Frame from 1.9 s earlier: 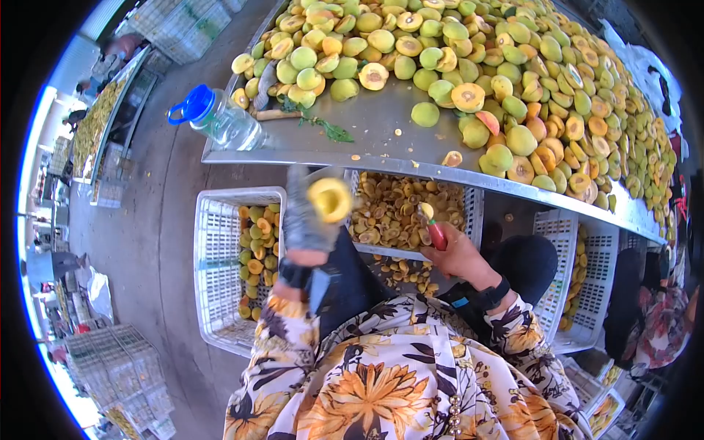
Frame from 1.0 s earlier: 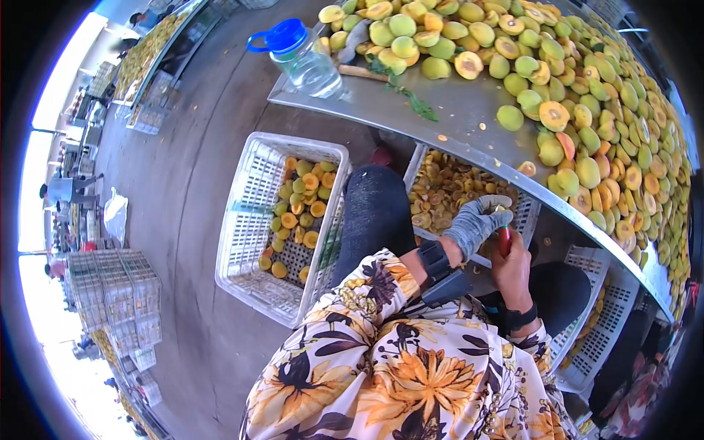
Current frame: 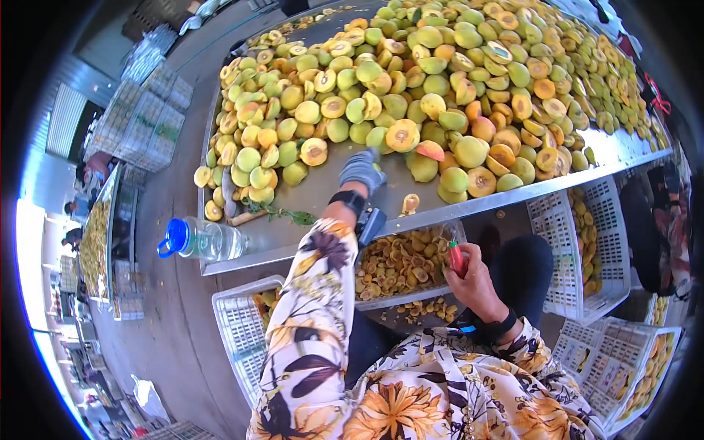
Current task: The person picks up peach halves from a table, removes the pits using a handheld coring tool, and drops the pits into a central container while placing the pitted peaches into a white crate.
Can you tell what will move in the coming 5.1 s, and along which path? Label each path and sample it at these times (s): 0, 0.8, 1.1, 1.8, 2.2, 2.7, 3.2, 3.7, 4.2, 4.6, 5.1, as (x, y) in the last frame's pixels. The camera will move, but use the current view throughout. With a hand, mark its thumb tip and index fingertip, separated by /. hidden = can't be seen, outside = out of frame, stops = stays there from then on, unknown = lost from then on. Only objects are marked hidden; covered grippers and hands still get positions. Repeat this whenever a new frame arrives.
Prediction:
red-handled coring tool: (454, 256) (412, 248) (423, 257) (412, 272) (412, 245) (400, 273) (408, 274) (398, 281) (394, 283) (392, 289) (390, 289)
green-skinned peach half: (373, 157) (392, 262) (372, 263) (388, 281) (384, 246) (382, 251) (397, 249) (393, 255) (379, 262) stops
left hand: (384, 178)/(375, 157) (404, 274)/(403, 246) (349, 237)/(383, 238) (377, 233)/(397, 241) (355, 239)/(387, 234) (356, 237)/(371, 225) (379, 239)/(383, 222) (380, 228)/(396, 231) (370, 234)/(387, 238) (378, 239)/(389, 245) (371, 231)/(388, 252)
right hand: (447, 271)/(460, 247) (397, 265)/(405, 238) (411, 272)/(422, 252) (401, 292)/(405, 258) (392, 255)/(395, 247) (396, 288)/(404, 275) (403, 290)/(412, 277) (395, 297)/(399, 283) (394, 298)/(393, 286) (399, 308)/(394, 295) (389, 320)/(379, 310)

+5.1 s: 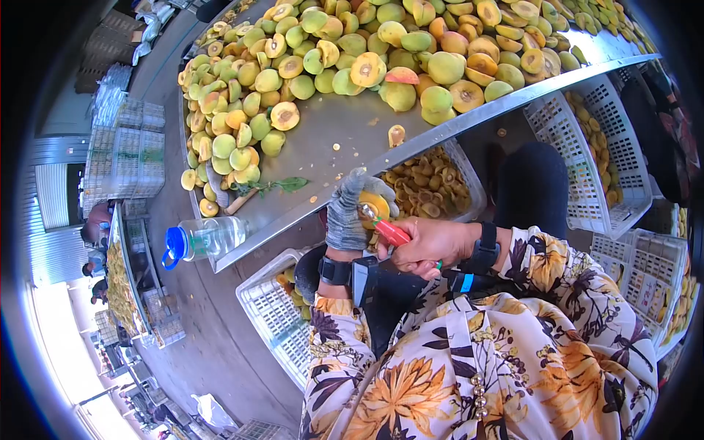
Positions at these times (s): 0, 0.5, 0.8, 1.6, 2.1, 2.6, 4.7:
red-handled coring tool: (389, 231) (414, 207) (409, 222) (436, 212) (403, 171) (404, 208) (421, 216)
green-skinned peach half: (373, 209) (341, 201) (285, 257) hidden hidden hidden hidden
yellow peach half: (284, 115) (284, 115) (284, 115) (293, 122) (356, 166) (372, 197) (292, 239)
left hand: (350, 172)/(378, 191) (302, 183)/(329, 179) (269, 249)/(263, 233) (297, 124)/(281, 113) (353, 166)/(352, 146) (335, 193)/(353, 179) (307, 233)/(276, 217)
right hand: (397, 265)/(383, 256) (420, 243)/(401, 236) (417, 232)/(416, 223) (437, 225)/(435, 201) (384, 194)/(393, 156) (401, 225)/(407, 210) (433, 220)/(431, 213)

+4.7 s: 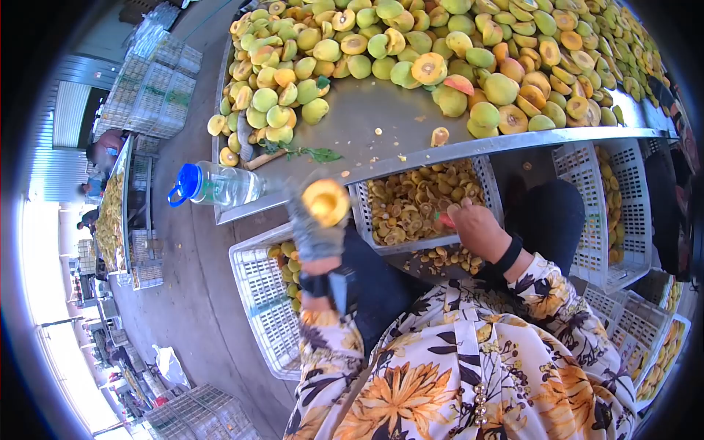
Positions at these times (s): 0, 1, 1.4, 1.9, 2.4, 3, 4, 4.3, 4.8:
red-handled coring tool: (444, 219) (446, 206) (429, 190) (435, 206) (423, 214) (415, 224) (393, 216) (392, 243) (424, 228)
yellow-green peach half: (315, 111) (342, 112) (405, 162) (432, 178) (414, 189) (407, 199) (354, 189) (348, 193) hidden
left hand: (340, 202)/(312, 178) (324, 103)/(333, 98) (373, 146)/(392, 139) (415, 159)/(420, 154) (400, 161)/(412, 162) (400, 172)/(410, 176) (315, 169)/(346, 162) (320, 179)/(332, 171) (300, 151)/(283, 135)
right hand: (455, 226)/(455, 218) (444, 218)/(446, 201) (418, 213)/(430, 191) (430, 224)/(438, 208) (424, 231)/(427, 218) (412, 256)/(409, 251) (397, 233)/(400, 217) (395, 260)/(393, 246) (434, 241)/(435, 224)

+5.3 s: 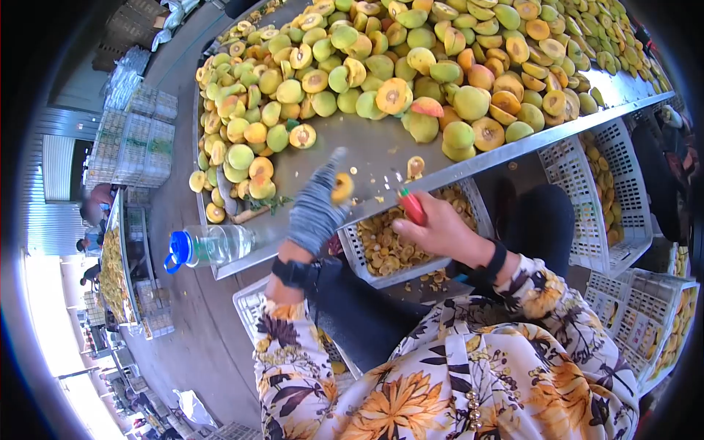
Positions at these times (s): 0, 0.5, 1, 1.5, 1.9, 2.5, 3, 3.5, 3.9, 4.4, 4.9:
red-handled coring tool: (410, 206) (407, 222) (404, 231) (404, 254) (404, 263) (398, 262) (390, 262) (387, 267) (388, 262) (386, 265) (374, 276)
orange-yellow peach half: (341, 187) (384, 215) (388, 249) (382, 241) (384, 254) (380, 252) (372, 245) (370, 248) (367, 251) (363, 255) (352, 262)
left hand: (346, 203)/(338, 154) (370, 226)/(363, 199) (365, 231)/(370, 217) (345, 224)/(375, 214) (362, 210)/(393, 227) (358, 203)/(392, 224) (340, 213)/(372, 217) (345, 213)/(373, 222) (350, 222)/(374, 220) (352, 226)/(366, 228) (338, 231)/(357, 235)
right hand: (398, 226)/(402, 203) (385, 240)/(385, 226) (388, 248)/(396, 225) (405, 267)/(411, 256) (412, 275)/(408, 263) (407, 277)/(402, 268) (396, 280)/(393, 270) (390, 283)/(390, 278) (391, 280)/(390, 275) (392, 273)/(394, 266) (374, 298)/(378, 297)

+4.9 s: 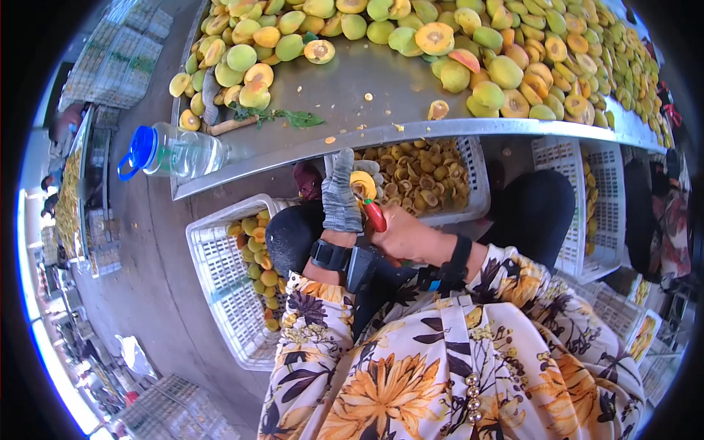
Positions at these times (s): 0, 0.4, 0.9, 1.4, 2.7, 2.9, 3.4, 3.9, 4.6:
red-handled coring tool: (374, 214) (383, 203) (382, 203) (377, 209) (419, 194) (421, 190) (416, 204) (407, 171) (419, 193)
orange-yellow peach half: (362, 187) (362, 179) (363, 181) (359, 187) (291, 200) hidden hidden hidden hidden
blushed yellow peach half: (254, 97) (254, 97) (254, 97) (254, 97) (254, 97) (254, 97) (272, 108) (303, 128) (401, 165)
left hand: (344, 152)/(362, 163) (340, 151)/(359, 153) (342, 150)/(365, 157) (328, 152)/(362, 165) (249, 181)/(285, 176) (219, 235)/(218, 225) (270, 96)/(246, 81) (262, 113)/(299, 99) (387, 142)/(379, 124)
right hand: (370, 241)/(374, 240) (376, 222)/(386, 189) (375, 215)/(385, 200) (375, 217)/(382, 214) (409, 208)/(415, 186) (414, 206)/(425, 182) (413, 218)/(411, 189) (397, 191)/(405, 156) (421, 203)/(430, 197)

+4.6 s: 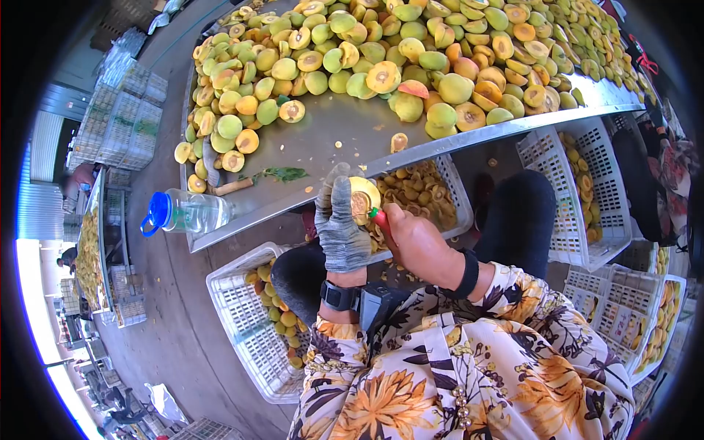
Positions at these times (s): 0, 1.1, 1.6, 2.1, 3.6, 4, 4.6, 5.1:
red-handled coring tool: (382, 221) (386, 216) (386, 237) (394, 225) (419, 233) (421, 255) (422, 246) (414, 254)
blushed yellow peach half: (362, 200) (340, 209) hidden hidden hidden hidden hidden hidden
yellow peach half: hidden hidden hidden hidden (378, 220) (382, 234) (407, 231) (394, 243)
left hand: (341, 185)/(335, 171) (309, 189)/(324, 184) (241, 193)/(227, 183) (257, 141)/(243, 137) (338, 212)/(370, 192) (349, 218)/(367, 203) (385, 211)/(393, 202) (387, 212)/(401, 214)
right hand: (386, 229)/(392, 222) (382, 243)/(373, 237) (392, 252)/(389, 226) (394, 238)/(395, 221) (395, 259)/(407, 218) (417, 269)/(424, 248) (430, 260)/(431, 248) (426, 266)/(420, 252)

